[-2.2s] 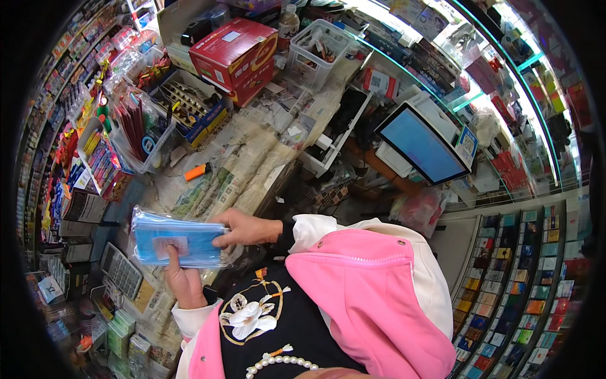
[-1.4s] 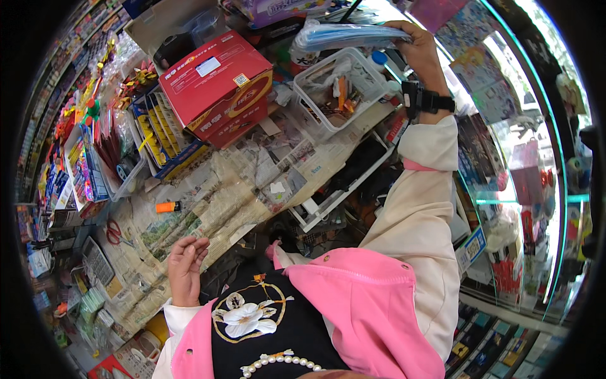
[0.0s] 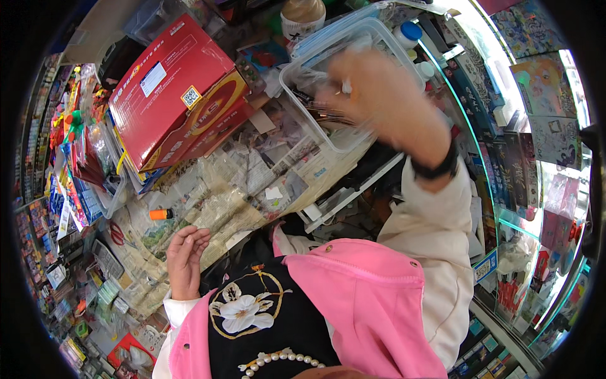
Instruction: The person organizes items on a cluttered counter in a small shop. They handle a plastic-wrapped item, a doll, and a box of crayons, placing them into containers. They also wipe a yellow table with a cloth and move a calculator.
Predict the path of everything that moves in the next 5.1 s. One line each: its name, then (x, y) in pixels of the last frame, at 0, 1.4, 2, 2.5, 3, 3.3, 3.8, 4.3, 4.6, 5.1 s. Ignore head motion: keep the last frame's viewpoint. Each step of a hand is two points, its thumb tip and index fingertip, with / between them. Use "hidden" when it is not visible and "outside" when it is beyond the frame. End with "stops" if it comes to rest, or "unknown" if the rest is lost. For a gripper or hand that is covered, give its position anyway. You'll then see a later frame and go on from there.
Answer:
bunch of blue and white seed packets: (258, 57) (258, 57) (258, 57) (261, 50) (261, 55) (265, 57) (283, 83) (209, 188) (223, 195) (239, 199)
left hand: (188, 237)/(194, 228) (202, 232)/(209, 224) (203, 230)/(210, 223) (207, 228)/(215, 222) (211, 232)/(218, 225) (210, 233)/(218, 226) (215, 230)/(223, 220) (215, 197)/(234, 168) (224, 190)/(235, 173) (202, 184)/(241, 173)
right hand: (330, 97)/(340, 77) (259, 88)/(267, 52) (258, 86)/(267, 53) (252, 97)/(266, 59) (264, 89)/(272, 61) (264, 95)/(277, 66) (300, 111)/(304, 93) (251, 208)/(239, 194) (250, 209)/(258, 169) (262, 188)/(262, 182)

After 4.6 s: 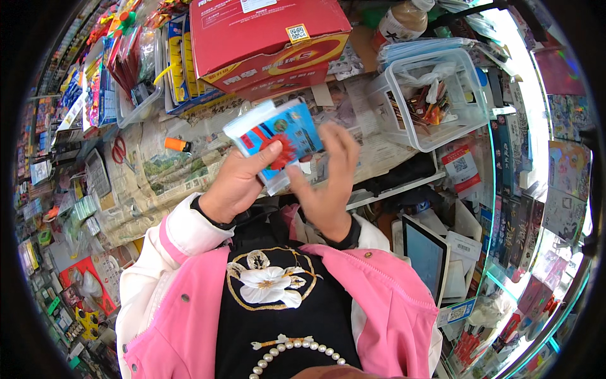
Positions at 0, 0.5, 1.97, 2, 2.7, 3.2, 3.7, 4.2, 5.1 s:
bunch of blue and white seed packets: (276, 142) (291, 153) (272, 159) (271, 158) (297, 141) (354, 51) (353, 56) hidden hidden
left hand: (272, 139)/(285, 129) (250, 125)/(287, 133) (264, 153)/(278, 149) (262, 153)/(276, 148) (283, 146)/(297, 138) (273, 158)/(287, 154) (263, 171)/(278, 165) (236, 203)/(253, 199) (170, 242)/(180, 236)
right hand: (290, 169)/(319, 133) (312, 153)/(312, 148) (330, 62)/(355, 46) (329, 61)/(355, 45) (303, 163)/(310, 148) (343, 69)/(357, 66) (330, 106)/(344, 89) (403, 139)/(426, 132) (200, 138)/(199, 130)

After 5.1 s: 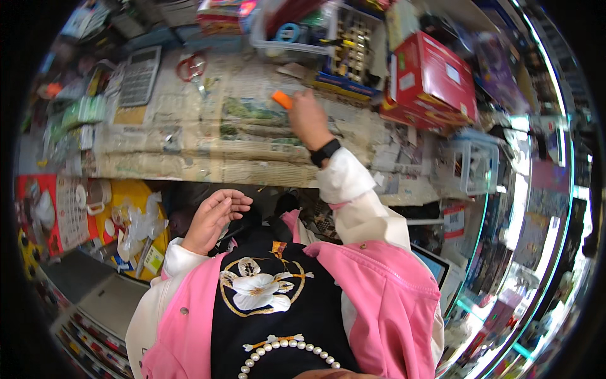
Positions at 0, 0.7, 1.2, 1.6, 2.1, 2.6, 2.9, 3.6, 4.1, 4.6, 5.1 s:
red-handled scissors: (194, 73) (194, 73) (191, 78) (149, 193) (91, 170) (85, 136) (83, 136) hidden hidden hidden hidden
small box with a blonde doll and pink packets: hidden hidden hidden hidden (68, 85) (68, 85) (68, 85) (68, 85) (65, 86) (64, 87) (40, 114)
left hand: (229, 198)/(241, 195) (177, 209)/(189, 205) (140, 210)/(149, 206) (146, 190)/(149, 173) (89, 174)/(92, 163) (87, 138)/(83, 136) (88, 140)/(76, 138) (94, 120)/(82, 110) (79, 86)/(57, 97) (77, 83)/(54, 97) (53, 103)/(36, 118)
right hand: (296, 111)/(299, 103) (213, 91)/(219, 78) (210, 91)/(212, 92) (183, 177)/(185, 171) (134, 119)/(131, 106) (150, 149)/(151, 139) (151, 159)/(153, 150) (161, 163)/(165, 154) (162, 170)/(167, 161) stops

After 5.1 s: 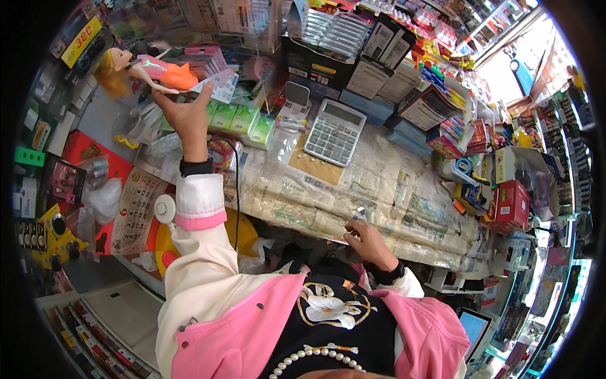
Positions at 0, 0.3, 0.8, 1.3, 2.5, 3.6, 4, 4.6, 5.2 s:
small box with a blonde doll and pink packets: (182, 80) (192, 85) (223, 116) (352, 152) (373, 136) (379, 146) (395, 143) (374, 125) (369, 127)
open box of colorful crayon packs: (454, 131) (454, 131) (454, 131) (454, 131) (454, 131) (454, 131) (454, 131) (454, 131) (452, 118)
left hand: (211, 84)/(163, 79) (215, 92)/(169, 80) (242, 126)/(193, 97) (355, 169)/(325, 123) (378, 160)/(347, 108) (389, 173)/(361, 120) (402, 181)/(386, 129) (382, 160)/(368, 123) (378, 163)/(364, 126)
right hand: (346, 237)/(349, 230) (347, 236)/(349, 228) (375, 233)/(375, 226) (396, 236)/(397, 227) (388, 218)/(388, 208) (374, 190)/(422, 155) (387, 184)/(424, 159) (441, 138)/(429, 138) (435, 130)/(428, 134)

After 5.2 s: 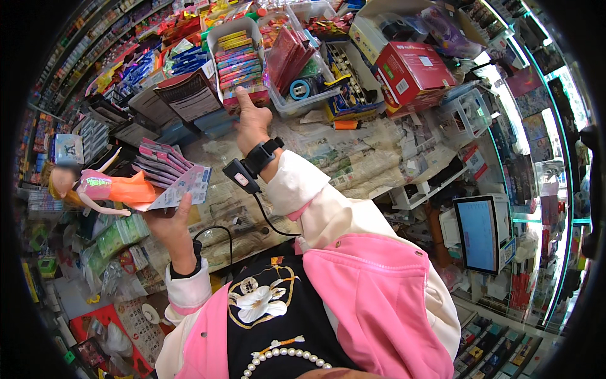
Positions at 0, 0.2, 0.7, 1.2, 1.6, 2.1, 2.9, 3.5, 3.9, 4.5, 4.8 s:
small box with a blonde doll and pink packets: (142, 191) (142, 192) (146, 191) (157, 182) (165, 172) (172, 167) (223, 100) (229, 62) (229, 61) (224, 59) (224, 59)
open box of colorful crayon packs: (239, 64) (241, 62) (243, 46) (368, 35) (366, 60) (349, 58) stops
left hand: (185, 196)/(150, 183) (185, 197)/(149, 184) (189, 195)/(152, 181) (200, 189)/(162, 173) (211, 186)/(168, 165) (216, 183)/(174, 162) (257, 126)/(212, 111) (233, 127)/(197, 108) (230, 126)/(206, 103) (237, 135)/(223, 113) (245, 138)/(233, 114)
right hand: (238, 90)/(244, 96) (240, 92)/(244, 93) (254, 77)/(253, 76) (394, 66)/(387, 67) (389, 85)/(387, 86) (372, 73)/(364, 86) (248, 136)/(267, 81) (248, 84)/(247, 59) (250, 84)/(243, 64) (260, 112)/(262, 86) (363, 109)/(363, 112)

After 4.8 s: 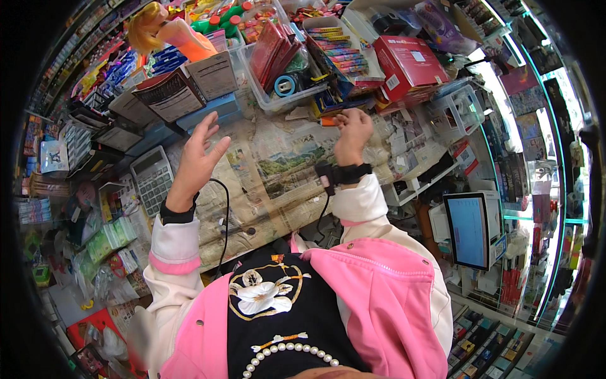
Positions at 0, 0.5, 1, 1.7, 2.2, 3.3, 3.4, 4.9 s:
open box of colorful crayon packs: (340, 53) (337, 52) (337, 52) (337, 49) (343, 41) (402, 45) (401, 45) (384, 27)
left hand: (228, 139)/(216, 113) (261, 122)/(254, 93) (265, 108)/(270, 99) stops
right hand: (351, 105)/(351, 108) (361, 75)/(355, 89) (363, 71)/(352, 87) (354, 72)/(354, 82) (368, 69)/(363, 75) (456, 65)/(453, 72) (453, 63)/(454, 70) (408, 53)/(415, 49)

